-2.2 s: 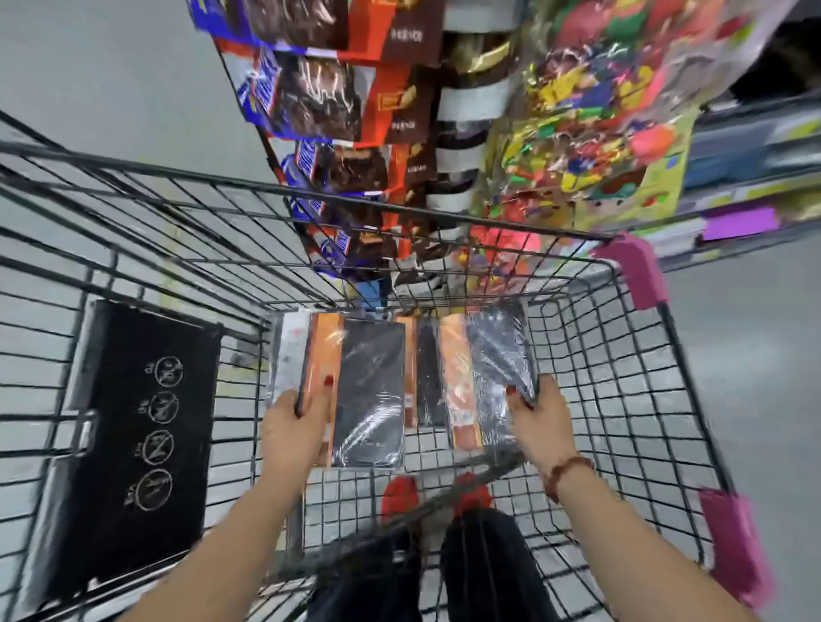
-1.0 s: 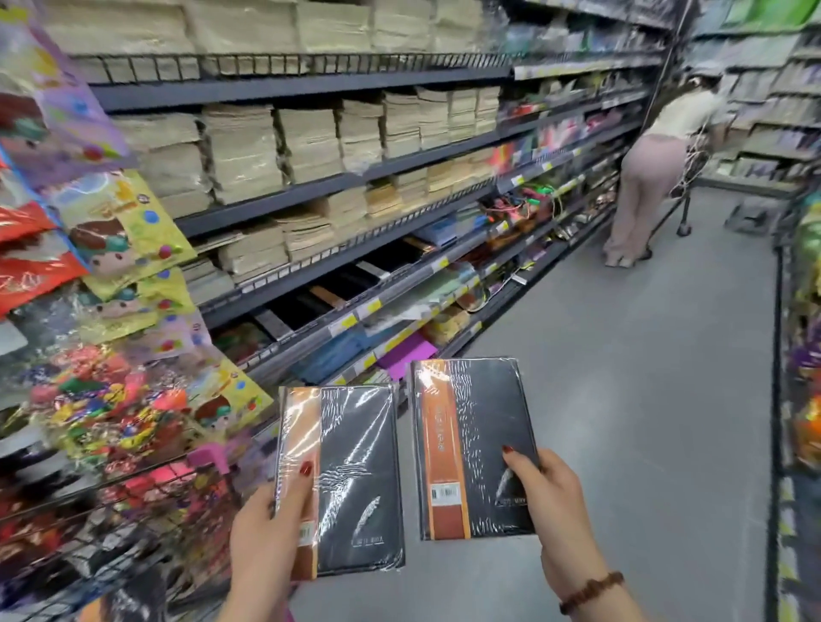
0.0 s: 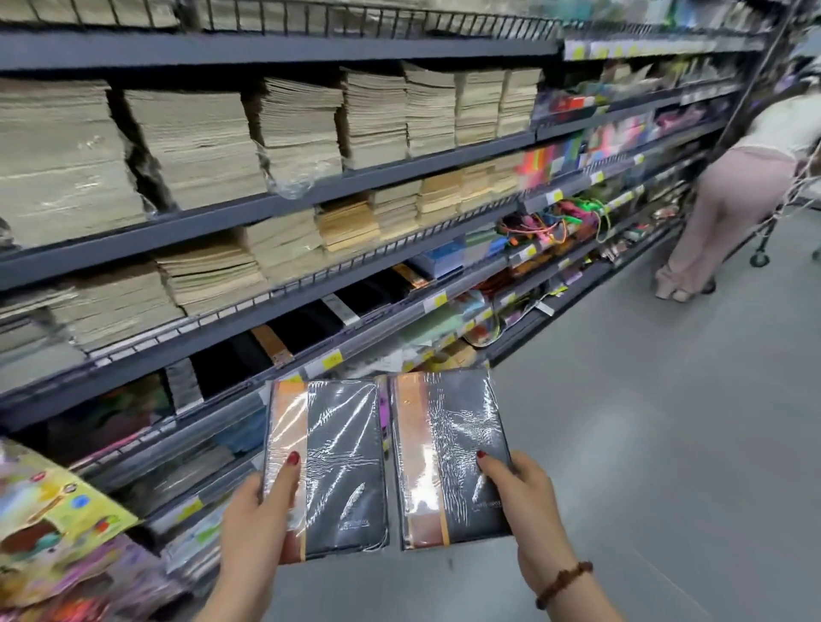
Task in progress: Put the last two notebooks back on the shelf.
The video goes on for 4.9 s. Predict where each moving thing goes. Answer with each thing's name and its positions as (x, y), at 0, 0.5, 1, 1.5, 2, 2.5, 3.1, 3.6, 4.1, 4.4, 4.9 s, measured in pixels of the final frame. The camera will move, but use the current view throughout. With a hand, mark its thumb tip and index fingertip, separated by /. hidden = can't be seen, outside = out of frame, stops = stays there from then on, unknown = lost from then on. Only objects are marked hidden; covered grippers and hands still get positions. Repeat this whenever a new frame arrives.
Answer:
black notebook with orange band: (327, 467) (368, 411) (300, 395) (285, 386) (279, 390) (272, 396) (269, 393) (285, 375) (296, 338) (294, 330) (292, 333)
black notebook with orange band: (452, 457) (451, 370) (366, 353) (331, 354) (321, 342) (301, 334) (295, 331) (298, 327) (298, 327) hidden hidden
left hand: (296, 456)/(300, 473) (330, 419)/(343, 434) (269, 412)/(281, 430) (260, 406)/(270, 412) (252, 409)/(263, 417) (245, 413)/(256, 423) (244, 408)/(254, 415) (265, 386)/(274, 392) (301, 370)/(268, 356) (289, 351)/(263, 343) (287, 357)/(262, 349)
right hand: (477, 460)/(475, 470) (462, 372)/(469, 379) (378, 353)/(382, 360) (343, 349)/(349, 360) (334, 359)/(337, 328) (311, 351)/(310, 343) (303, 346)/(296, 345) (311, 380)/(302, 360) (315, 355)/(310, 331) (307, 339)/(305, 316) (308, 348)/(305, 323)

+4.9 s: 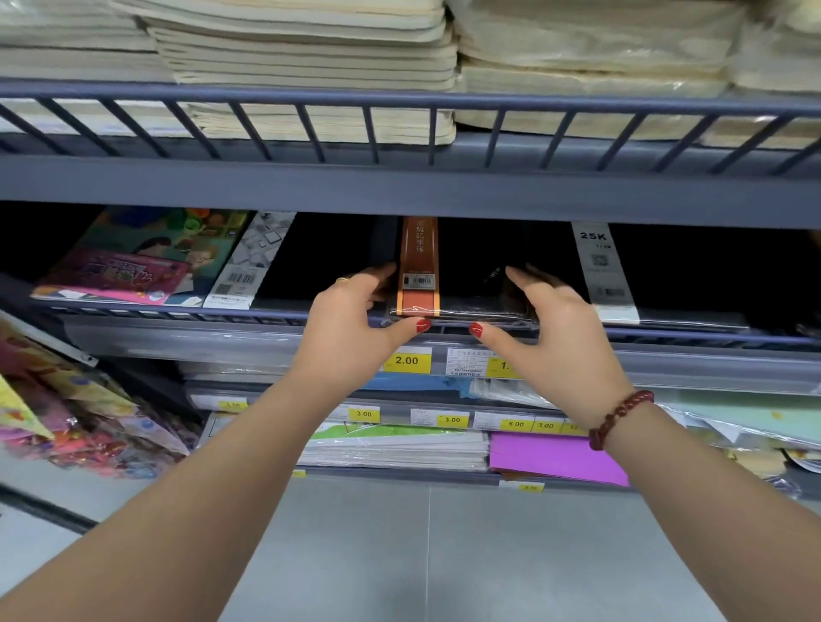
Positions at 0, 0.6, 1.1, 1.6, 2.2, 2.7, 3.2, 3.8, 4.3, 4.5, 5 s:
left hand: (423, 316)/(391, 268) outside/(71, 477) unknown
right hand: (475, 323)/(505, 260) (370, 602)/(362, 418) unknown

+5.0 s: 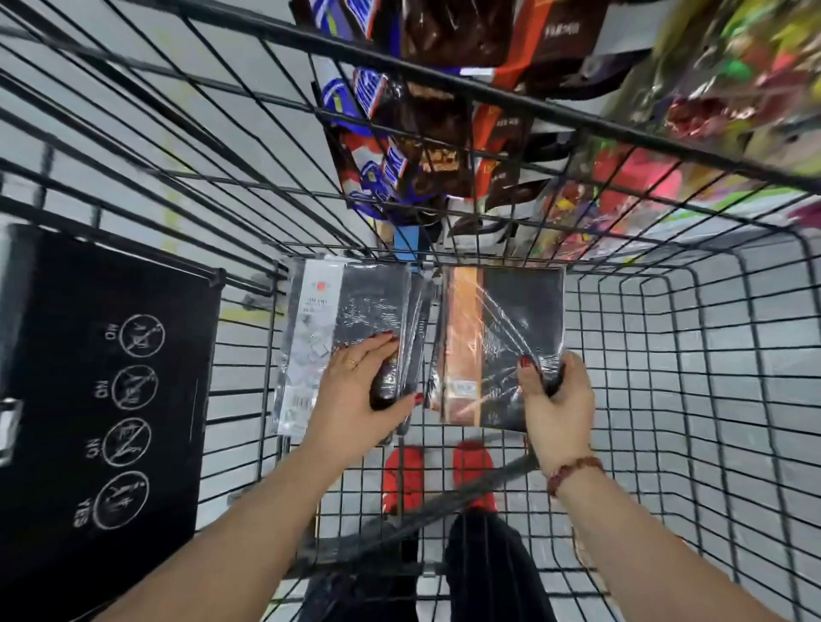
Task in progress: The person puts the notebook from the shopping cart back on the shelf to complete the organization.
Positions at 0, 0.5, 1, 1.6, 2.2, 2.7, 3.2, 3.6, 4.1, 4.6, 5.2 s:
black notebook with orange band: (502, 346) (401, 348) (393, 353) (388, 396) outside hidden hidden hidden hidden outside outside
black notebook with orange band: hidden (497, 332) (491, 349) (575, 394) hidden hidden hidden hidden hidden outside outside
left hand: (417, 395)/(398, 340) (385, 355)/(375, 348) (370, 363)/(363, 353) (376, 392)/(326, 328) outside unknown
right hand: (523, 364)/(534, 363) (470, 355)/(470, 353) (463, 355)/(526, 359) (606, 396)/(630, 352) unknown

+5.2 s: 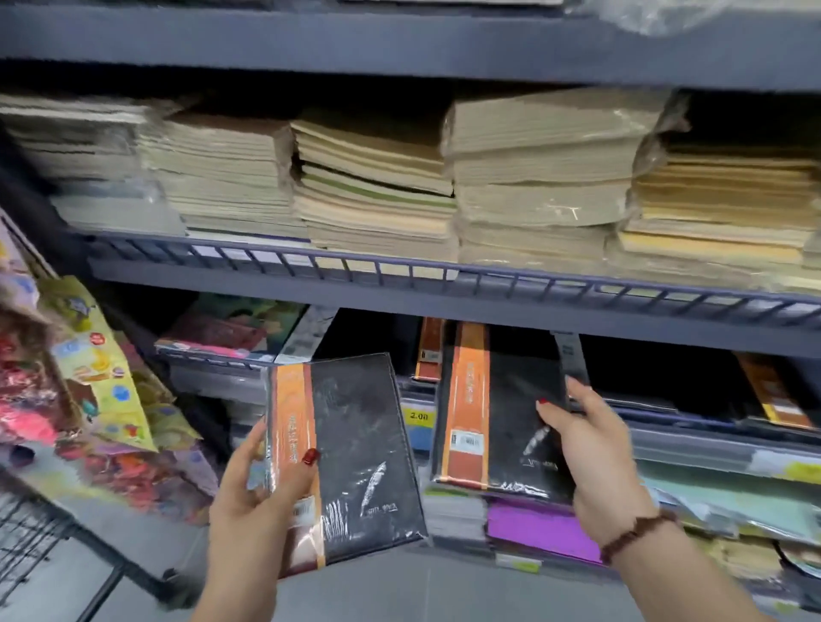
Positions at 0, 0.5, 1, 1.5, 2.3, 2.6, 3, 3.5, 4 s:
black notebook with orange band: (346, 462) (348, 447) (355, 431) (399, 405) (465, 354) (464, 343) (464, 345) (471, 351) (471, 351)
black notebook with orange band: (505, 413) (477, 366) (463, 355) (465, 379) (465, 379) (465, 379) (465, 379) hidden hidden
left hand: (314, 467)/(284, 417) (322, 448)/(291, 403) (330, 431)/(297, 387) (368, 401)/(340, 361) (414, 388)/(404, 342) (419, 362)/(409, 330) (412, 373)/(406, 348) (162, 514)/(165, 442) unknown
right hand: (533, 404)/(546, 372) (475, 362)/(513, 343) (458, 389)/(459, 348) (457, 428)/(457, 404) (482, 394)/(511, 347) (481, 367)/(512, 324) (490, 375)/(514, 329) (397, 508)/(393, 405) unknown

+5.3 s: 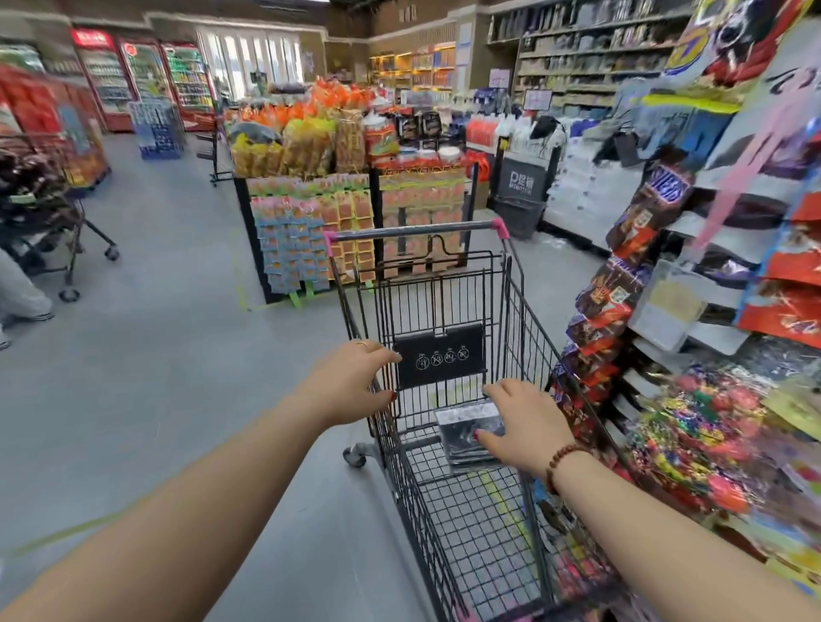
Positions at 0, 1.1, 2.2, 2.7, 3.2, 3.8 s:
black diary with white band: (470, 432) (470, 432) (479, 433) (491, 473) (495, 505) (505, 492)
black diary with white band: hidden hidden hidden (481, 416) (482, 430) (480, 434)
left hand: (397, 386)/(403, 349) (441, 340)/(454, 330) (460, 413)/(464, 410) (469, 417)/(478, 409) (477, 422)/(480, 415) (475, 423)/(473, 414)
right hand: (470, 425)/(478, 383) (475, 379)/(492, 373) (477, 426)/(484, 443) (494, 467)/(497, 474) (513, 497)/(501, 508) (521, 490)/(508, 491)

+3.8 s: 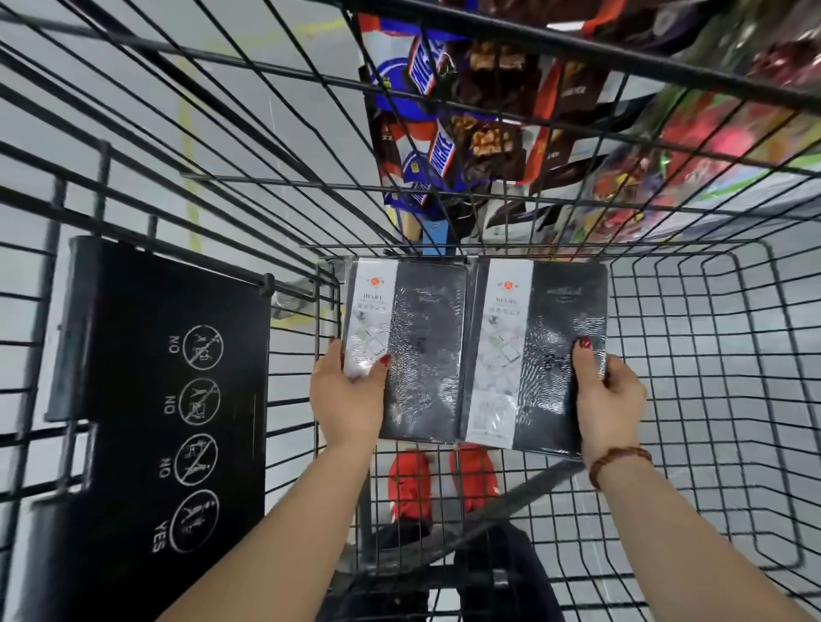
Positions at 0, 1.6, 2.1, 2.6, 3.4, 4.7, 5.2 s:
black diary with white band: (536, 355) hidden hidden hidden outside outside outside

